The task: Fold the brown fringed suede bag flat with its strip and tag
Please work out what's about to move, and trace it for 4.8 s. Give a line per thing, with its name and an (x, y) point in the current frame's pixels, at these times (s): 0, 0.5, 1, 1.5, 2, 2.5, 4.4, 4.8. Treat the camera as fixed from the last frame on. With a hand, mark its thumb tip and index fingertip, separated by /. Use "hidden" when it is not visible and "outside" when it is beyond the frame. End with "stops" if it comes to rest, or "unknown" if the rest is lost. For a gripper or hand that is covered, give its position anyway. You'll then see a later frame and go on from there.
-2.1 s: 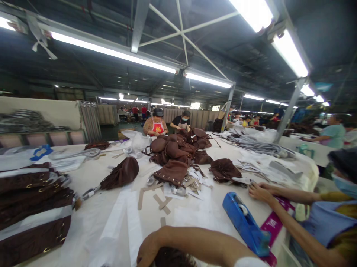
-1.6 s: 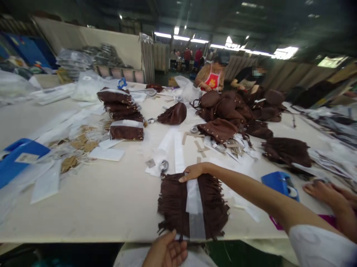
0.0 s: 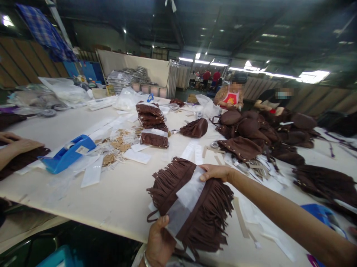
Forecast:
brown fringed bag with white band: (190, 204) (182, 202) (178, 180) (176, 187) (175, 186) (178, 174) (146, 134) (146, 134)
brown fringed suede bag: hidden hidden hidden hidden (221, 86) (221, 86) (182, 136) (183, 141)
left hand: (168, 215)/(173, 203) (157, 213)/(159, 202) (157, 189)/(157, 181) (153, 187)/(155, 181) (171, 202)/(167, 185) (149, 183)/(146, 177) unknown
right hand: (204, 181)/(195, 177) (191, 182)/(186, 180) (191, 169)/(183, 159) (189, 172)/(183, 165) (185, 171)/(179, 167) (186, 161)/(182, 159) (175, 125)/(177, 125) (183, 134)/(186, 135)

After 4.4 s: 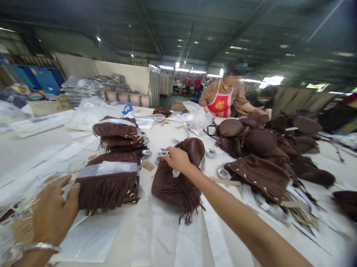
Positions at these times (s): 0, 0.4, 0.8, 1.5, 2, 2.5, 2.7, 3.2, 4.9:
brown fringed suede bag: (176, 185) (178, 189) (181, 185) outside outside outside outside outside outside
translucent plastic strip: (189, 243) (189, 243) (189, 243) (189, 243) (189, 243) outside outside outside outside
right hand: (161, 159)/(164, 154) (175, 167)/(180, 168) (182, 150)/(186, 155) (322, 213)/(308, 209) outside/(343, 254) outside/(337, 266) outside/(330, 264) outside outside

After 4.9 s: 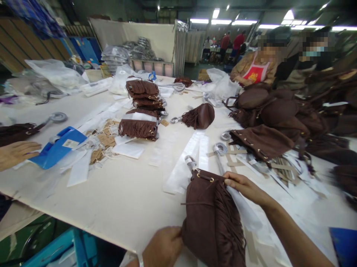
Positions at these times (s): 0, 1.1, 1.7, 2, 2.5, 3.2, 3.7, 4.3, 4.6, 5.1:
brown fringed suede bag: (213, 221) (204, 185) (204, 185) (204, 185) (204, 185) (204, 185) (209, 216) (211, 212) (211, 211) (216, 216)
translucent plastic strip: (181, 200) (191, 147) (194, 137) (200, 136) (201, 131) (203, 147) outside stops
left hand: (186, 242)/(193, 239) (196, 141)/(200, 141) (193, 141)/(195, 141) (197, 142)/(199, 135) (202, 141)/(200, 133) (190, 143)/(191, 138) (187, 185)/(185, 184) (196, 184)/(196, 181) (186, 198)/(186, 184) (200, 229)/(188, 190)
right hand: (227, 183)/(225, 186) (213, 150)/(211, 147) (200, 124)/(205, 118) (202, 123)/(208, 119) (205, 108)/(208, 107) (197, 127)/(204, 129) (206, 175)/(204, 175) (216, 176)/(217, 183) (215, 177)/(217, 177) (231, 250)/(233, 240)

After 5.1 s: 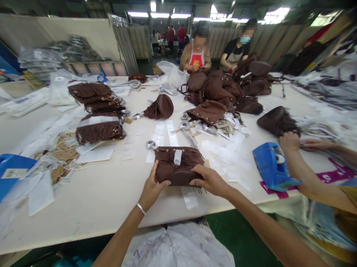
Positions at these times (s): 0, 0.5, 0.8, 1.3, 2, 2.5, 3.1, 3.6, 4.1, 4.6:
brown fringed suede bag: (178, 167) (179, 163) (180, 163) (176, 160) (174, 161) (175, 160) (177, 164) stops
left hand: (170, 180)/(158, 161) (168, 166)/(158, 161) (176, 169)/(174, 170) (165, 163)/(169, 165) (166, 164)/(166, 162) (167, 166)/(166, 161) (174, 175)/(172, 172) (174, 173)/(172, 171) (173, 173)/(170, 170) (169, 170)/(170, 172)
right hand: (192, 182)/(192, 177) (193, 159)/(192, 156) (194, 162)/(192, 154) (188, 165)/(181, 163) (184, 160)/(178, 158) (183, 167)/(176, 166) (189, 172)/(178, 164) (192, 170)/(191, 159) (198, 174)/(194, 169) (191, 173)/(183, 163)

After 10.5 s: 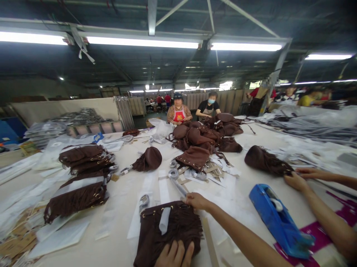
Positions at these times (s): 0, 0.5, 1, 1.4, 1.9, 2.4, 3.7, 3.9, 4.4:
left hand: (186, 258)/(193, 244) (179, 254)/(182, 250) (181, 252)/(186, 245) (185, 265)/(188, 255) outside/(191, 250) outside/(192, 253) (170, 226)/(162, 211) (149, 230)/(141, 218) (180, 256)/(183, 234)
right hand: (184, 202)/(188, 205) (183, 195)/(188, 198) (202, 224)/(203, 222) (197, 243)/(199, 237) (208, 248)/(205, 249) outside/(194, 243) outside/(195, 242) outside/(195, 242) (201, 264)/(199, 237)

